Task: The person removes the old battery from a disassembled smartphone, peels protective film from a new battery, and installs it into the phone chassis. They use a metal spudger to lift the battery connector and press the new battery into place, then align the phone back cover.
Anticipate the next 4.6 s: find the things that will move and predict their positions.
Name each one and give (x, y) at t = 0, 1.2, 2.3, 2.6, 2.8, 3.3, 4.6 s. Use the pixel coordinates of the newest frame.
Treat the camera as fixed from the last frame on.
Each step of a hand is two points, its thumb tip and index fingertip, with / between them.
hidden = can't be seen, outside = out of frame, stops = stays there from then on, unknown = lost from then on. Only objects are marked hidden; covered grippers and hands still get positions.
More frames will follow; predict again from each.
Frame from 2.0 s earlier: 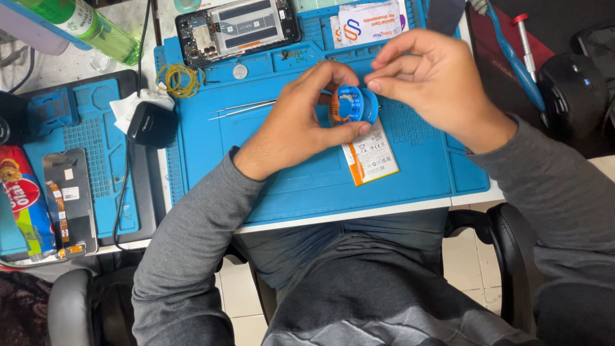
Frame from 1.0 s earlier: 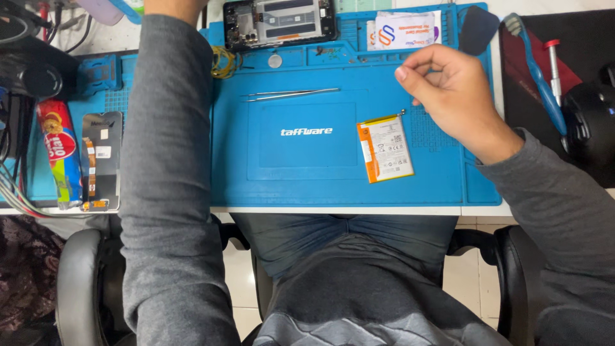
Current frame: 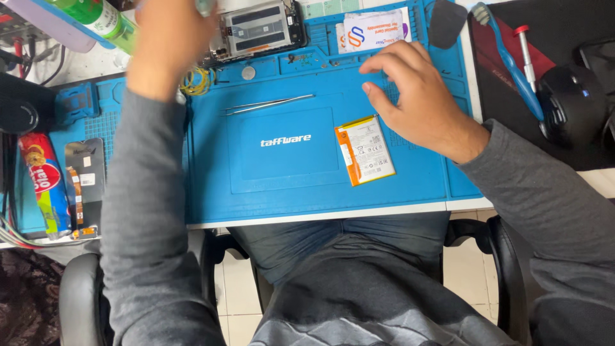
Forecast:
metal tweezers: (270, 104) (330, 98) (336, 84) (337, 94) (342, 94) (331, 100) (334, 84)
left hand: (258, 42)/(255, 23) (327, 103)/(325, 89) (328, 93)/(328, 85) (332, 97)/(336, 87) (335, 101)/(337, 89) (328, 99)/(328, 93) (313, 91)/(323, 79)
right hand: (371, 87)/(368, 74) (373, 90)/(362, 85) (372, 86)/(372, 74) (354, 101)/(349, 84) (364, 96)/(359, 84) (362, 91)/(358, 81) (397, 51)/(408, 32)

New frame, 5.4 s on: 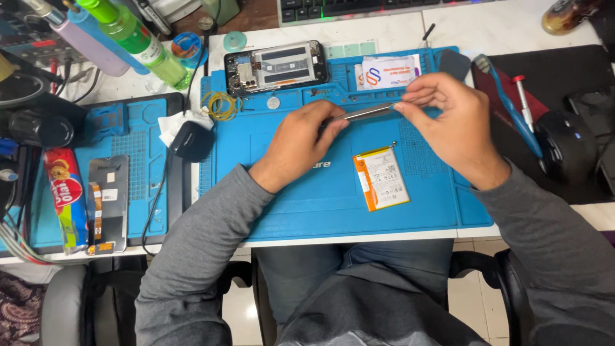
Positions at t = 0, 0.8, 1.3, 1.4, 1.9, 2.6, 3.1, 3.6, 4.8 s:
metal tweezers: (360, 113) (340, 135) (353, 123) (356, 123) (361, 123) (420, 81) (444, 72) (471, 78) (474, 96)
left hand: (344, 125)/(339, 118) (350, 142)/(345, 131) (353, 133)/(350, 120) (355, 131)/(352, 119) (350, 132)/(350, 118) (295, 83)/(292, 68) (260, 69)/(260, 61) (250, 69)/(252, 60) (270, 218)/(269, 211)
right hand: (400, 105)/(410, 88) (372, 136)/(366, 122) (385, 115)/(381, 108) (386, 113)/(382, 107) (384, 119)/(383, 109) (439, 84)/(443, 81) (449, 85)/(450, 79) (464, 89)/(467, 86) (448, 105)/(449, 99)

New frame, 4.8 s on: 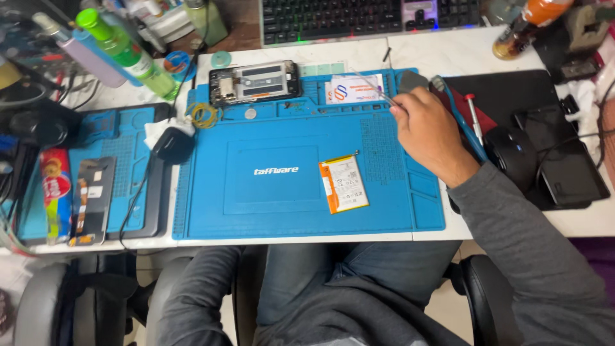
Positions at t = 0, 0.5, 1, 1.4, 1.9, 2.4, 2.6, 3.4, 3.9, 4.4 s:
metal tweezers: (379, 91) (370, 103) (382, 110) (400, 111) (393, 83) stops
phone battery with orange tab: (344, 184) (344, 184) (344, 184) (344, 184) (344, 184) (328, 172) (327, 162) (326, 150) (318, 94) (306, 104)
left hand: (250, 223)/(250, 217) (250, 227)/(251, 222) (230, 239)/(232, 233) (206, 268)/(208, 275) (211, 93)/(207, 69) (257, 90)/(246, 46) (253, 88)/(240, 45) (267, 95)/(263, 53) (287, 107)/(298, 89) (270, 91)/(286, 92)
right hand: (392, 111)/(394, 106) (393, 117)/(395, 113) (420, 123)/(410, 117) (433, 108)/(421, 105) (383, 100)/(392, 87) (311, 186)/(320, 131) (322, 176)/(316, 126) (314, 166)/(313, 111) (293, 110)/(314, 52) (307, 105)/(303, 98)

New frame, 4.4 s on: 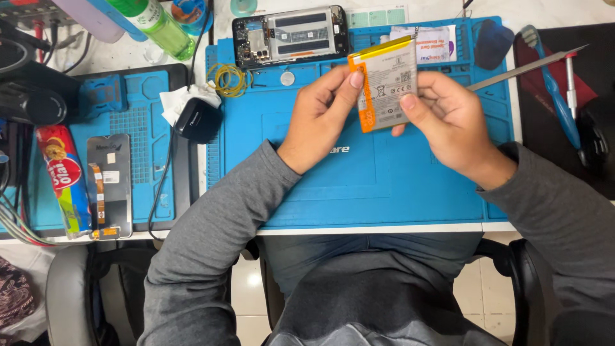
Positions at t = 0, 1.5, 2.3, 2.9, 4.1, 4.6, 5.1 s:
phone battery with orange tab: (384, 85) (412, 73) (426, 101) (426, 107) stops
left hand: (359, 81)/(373, 77) (385, 116)/(390, 78) (400, 135)/(407, 96) (400, 140)/(405, 113) (392, 126)/(401, 110) (395, 146)/(405, 105) (395, 135)/(393, 130)
right hand: (408, 100)/(396, 86) (405, 111)/(414, 65) (427, 84)/(420, 76) (419, 92)/(413, 83) (413, 92)/(406, 84) (417, 90)/(409, 82) (417, 90)/(411, 80)

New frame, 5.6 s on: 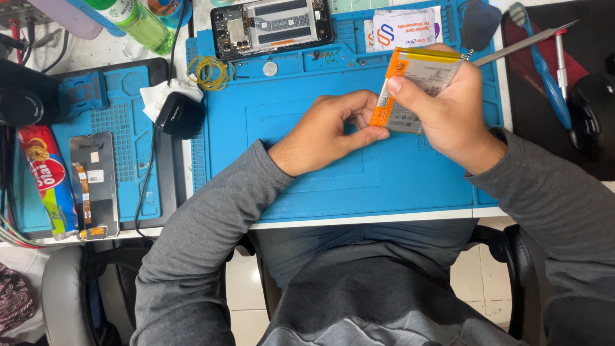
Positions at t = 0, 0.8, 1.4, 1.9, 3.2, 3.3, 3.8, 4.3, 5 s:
phone battery with orange tab: (415, 90) (395, 115) (389, 119) (387, 120) (384, 122) (384, 121) (379, 103) (378, 93) (359, 64)
left hand: (385, 139)/(386, 119) (364, 102)/(364, 94) (364, 101)/(366, 100) (365, 101)/(366, 100) (370, 102)/(369, 96) (370, 102)/(369, 95) (365, 97)/(366, 84) (366, 97)/(369, 75) (353, 83)/(351, 51)
right hand: (395, 83)/(397, 69) (373, 112)/(377, 107) (369, 116)/(373, 111) (382, 96)/(378, 104) (400, 92)/(382, 106) (398, 91)/(381, 104) (398, 81)/(391, 86) (395, 81)/(380, 73) (394, 87)/(384, 53)

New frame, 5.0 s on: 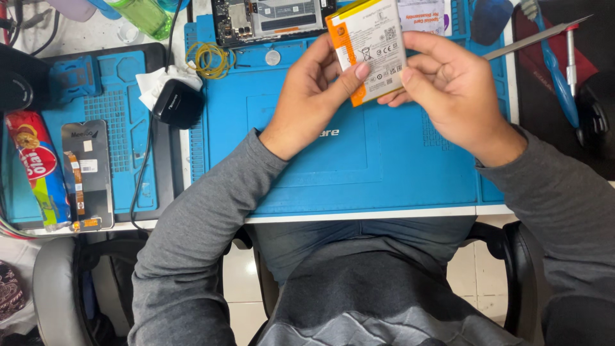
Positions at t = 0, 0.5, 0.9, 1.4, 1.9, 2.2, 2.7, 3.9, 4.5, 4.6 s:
phone battery with orange tab: (369, 50) (375, 54) (372, 55) (381, 60) (336, 112) (327, 112) (353, 110) (368, 100) (392, 127) (391, 128)
left hand: (362, 70)/(361, 35) (366, 78)/(368, 44) (361, 73)/(363, 43) (368, 80)/(371, 49) (290, 41)/(380, 50) (267, 35)/(377, 70) (337, 54)/(372, 63) (372, 87)/(364, 48) (246, 51)/(229, 15) (247, 50)/(230, 8)
right hand: (405, 75)/(395, 38) (420, 60)/(410, 51) (407, 87)/(402, 48) (409, 67)/(412, 58) (387, 107)/(388, 98) (403, 92)/(402, 97) (387, 102)/(391, 82) (401, 66)/(394, 47) (374, 94)/(367, 78) (373, 95)/(366, 79)

